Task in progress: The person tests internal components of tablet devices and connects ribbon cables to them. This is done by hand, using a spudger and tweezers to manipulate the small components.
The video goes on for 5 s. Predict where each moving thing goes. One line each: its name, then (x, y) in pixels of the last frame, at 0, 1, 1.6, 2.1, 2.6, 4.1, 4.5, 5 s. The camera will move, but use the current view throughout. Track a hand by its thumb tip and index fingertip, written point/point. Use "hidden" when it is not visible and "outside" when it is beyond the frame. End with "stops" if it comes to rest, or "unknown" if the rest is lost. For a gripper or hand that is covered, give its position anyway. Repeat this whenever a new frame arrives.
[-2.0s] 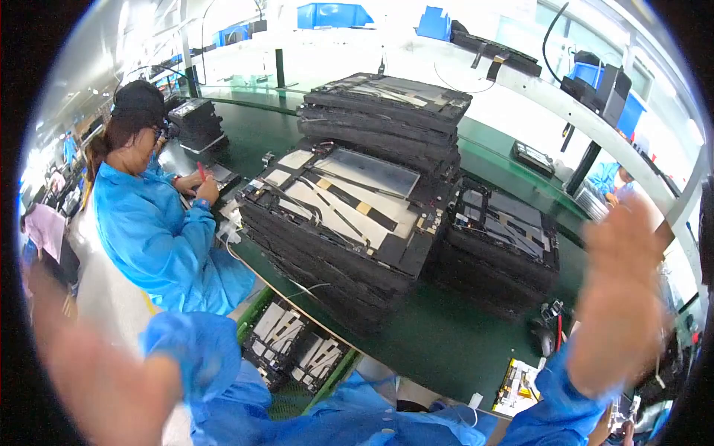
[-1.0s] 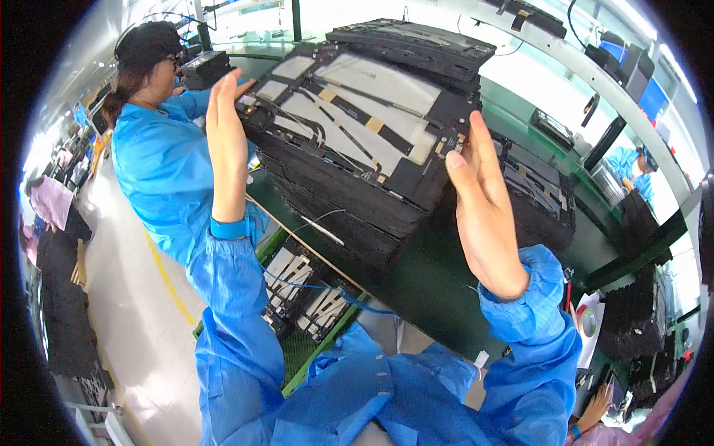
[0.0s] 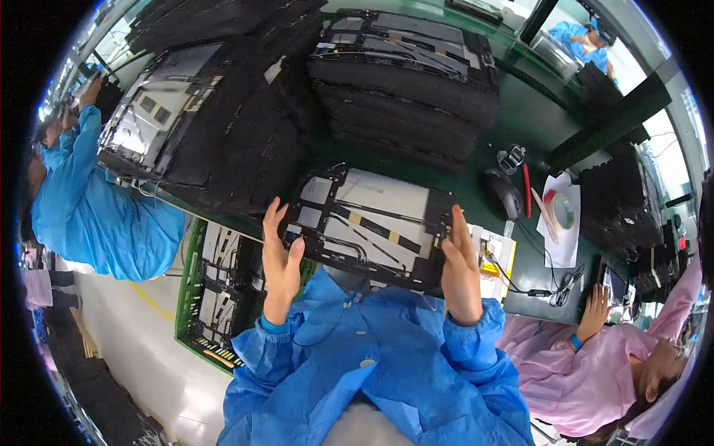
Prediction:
tablet display panel with ribbon cables: (370, 226) (370, 215) (374, 222) (385, 213) (383, 202) (374, 215) (388, 221) (421, 211)
clear protective film: hidden hidden hidden hidden hidden (376, 210) (394, 218) (422, 207)
left hand: (304, 236)/(279, 200) (307, 200)/(306, 176) (303, 187)/(299, 177) (303, 153)/(309, 158) (233, 257)/(256, 212) (290, 256)/(333, 222) (436, 251)/(457, 196) (428, 244)/(456, 206)
right hand: (445, 247)/(458, 212) (413, 255)/(417, 239) (438, 264)/(436, 249) (450, 301)/(428, 282) (477, 269)/(455, 243) (448, 263)/(461, 237) (464, 261)/(473, 237) (476, 272)/(492, 244)

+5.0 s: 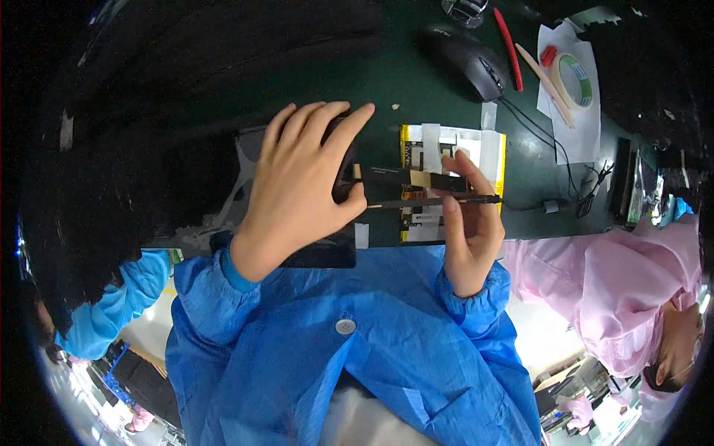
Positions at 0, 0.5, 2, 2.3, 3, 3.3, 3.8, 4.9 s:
left hand: (354, 179)/(378, 109) (398, 182)/(390, 180) (371, 188)/(365, 190) (372, 186)/(366, 189) (377, 184)/(366, 187) (375, 177)/(365, 181) (369, 167)/(358, 170) (385, 163)/(378, 162)
right hand: (443, 200)/(462, 152) (447, 208)/(453, 170) (438, 220)/(431, 189) (437, 218)/(430, 190) (424, 221)/(415, 196) (418, 208)/(413, 185) (410, 193)/(405, 178) (428, 199)/(415, 181)

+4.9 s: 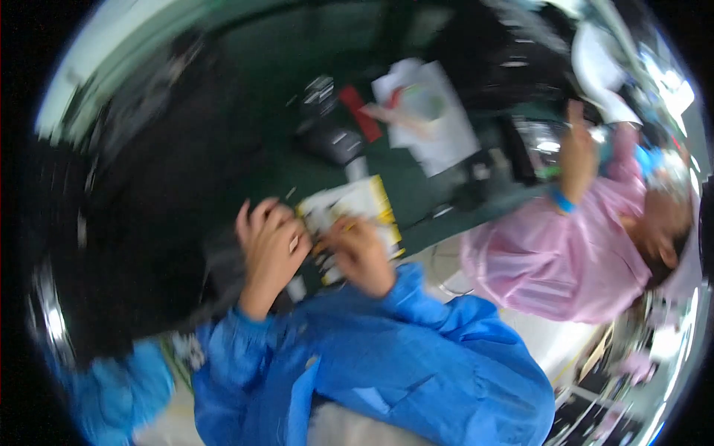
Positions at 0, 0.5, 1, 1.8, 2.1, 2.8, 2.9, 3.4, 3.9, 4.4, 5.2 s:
left hand: (301, 236)/(296, 237) (308, 239)/(302, 239) (306, 239)/(301, 241) (332, 225)/(315, 214) (332, 216)/(328, 207) (337, 288)/(329, 271) (335, 284)/(331, 271) (318, 264)/(312, 259) (312, 260)/(308, 255) (311, 261)/(304, 255) unknown
right hand: (344, 252)/(325, 241) (351, 254)/(327, 239) (343, 265)/(318, 243) (341, 232)/(338, 218) (369, 215)/(363, 211) (349, 279)/(341, 268) (348, 278)/(343, 268) (340, 263)/(335, 243) (342, 257)/(334, 245) (343, 262)/(332, 245) (344, 270)/(326, 250)

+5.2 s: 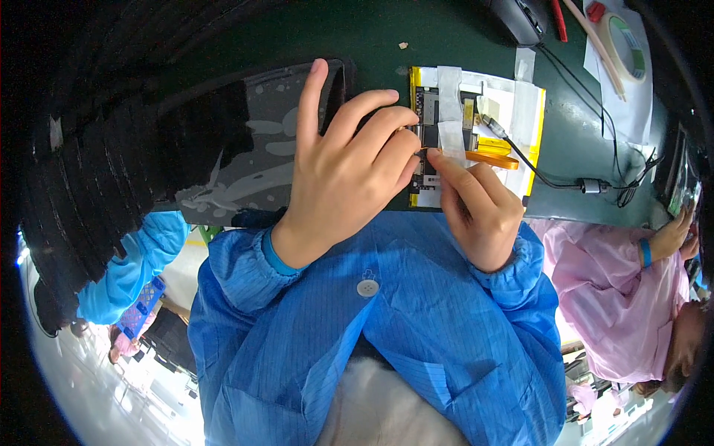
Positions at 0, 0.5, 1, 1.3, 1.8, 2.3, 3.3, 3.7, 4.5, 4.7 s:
tablet display panel with ribbon cables: (257, 143) (257, 143) (257, 143) (257, 143) (257, 143) (257, 143) (271, 153) (277, 143) (275, 145) (282, 152)
clear protective film: (257, 143) (257, 143) (257, 143) (257, 143) (257, 143) (257, 143) (276, 151) (283, 140) (290, 138) (299, 145)
right hand: (445, 186)/(435, 152) (441, 195)/(437, 153) (446, 195)/(440, 153) (449, 191)/(439, 151) (447, 196)/(434, 153) (450, 214)/(439, 164) (480, 137)/(492, 95) (495, 127)/(497, 94) (512, 123)/(511, 89) (421, 214)/(426, 162)

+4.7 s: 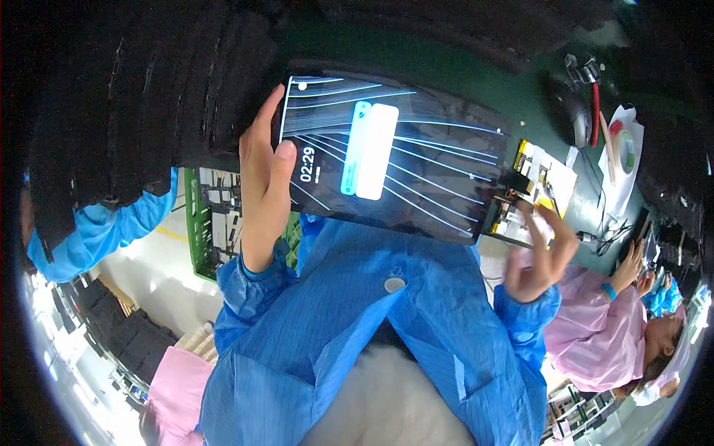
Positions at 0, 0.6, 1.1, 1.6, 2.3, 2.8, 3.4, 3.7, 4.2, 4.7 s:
tablet display panel with ribbon cables: (390, 156) (392, 149) (385, 157) (392, 153) (389, 152) (393, 155) (398, 152) (372, 141) (386, 143) (383, 138)
clear protective film: (390, 156) (397, 148) (392, 155) (395, 154) (383, 176) (376, 190) (379, 160) (391, 210) (406, 198) (421, 209)
left hand: (286, 141)/(274, 92) (288, 159)/(266, 113) (326, 190)/(282, 119) (293, 72)/(290, 69) (216, 123)/(264, 76) (241, 125)/(249, 63) (295, 121)/(296, 114) (362, 251)/(379, 191) (310, 139)/(272, 94) (355, 191)/(329, 101)
right hand: (504, 238)/(523, 203) (394, 260)/(382, 239) (470, 262)/(469, 252) (464, 249)/(468, 230) (433, 223)/(445, 217) (431, 253)/(442, 224) (505, 213)/(527, 171) (456, 220)/(450, 220) (442, 223)/(420, 209) (442, 227)/(442, 217)

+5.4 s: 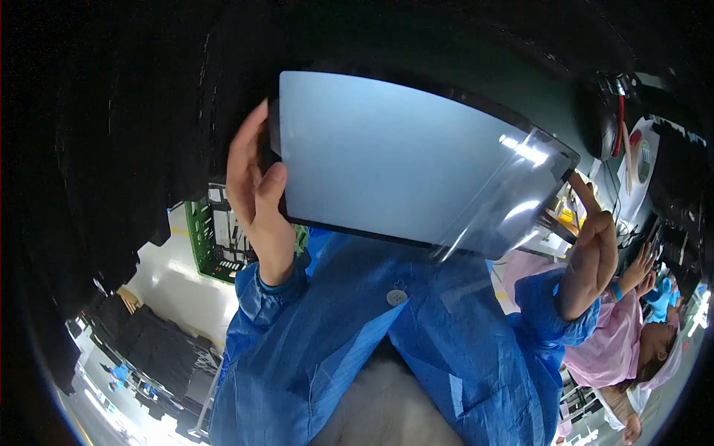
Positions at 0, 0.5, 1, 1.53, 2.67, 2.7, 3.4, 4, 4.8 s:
tablet display panel with ribbon cables: (418, 165) (411, 157) (418, 162) (418, 162) (418, 162) (418, 162) (384, 156) (380, 158) (399, 156)
clear protective film: (502, 217) (481, 239) (417, 175) (269, 161) hidden hidden hidden hidden hidden
white USB cable: hidden hidden hidden hidden (572, 227) (569, 250) (528, 226) (517, 223) (501, 269)
left hand: (281, 168)/(268, 109) (283, 162)/(275, 96) (304, 148)/(305, 131) (267, 195)/(143, 153) (493, 189)/(553, 130) (485, 201)/(559, 142) (322, 135)/(278, 64) (302, 132)/(279, 74) (321, 144)/(292, 68)
right hand: (592, 229)/(587, 239) (556, 235)/(567, 229) (534, 164)/(538, 138) (505, 305)/(466, 281) (569, 250)/(544, 221) (568, 251)/(548, 221) (533, 237)/(544, 231) (521, 238)/(529, 233) (516, 230)/(526, 227)

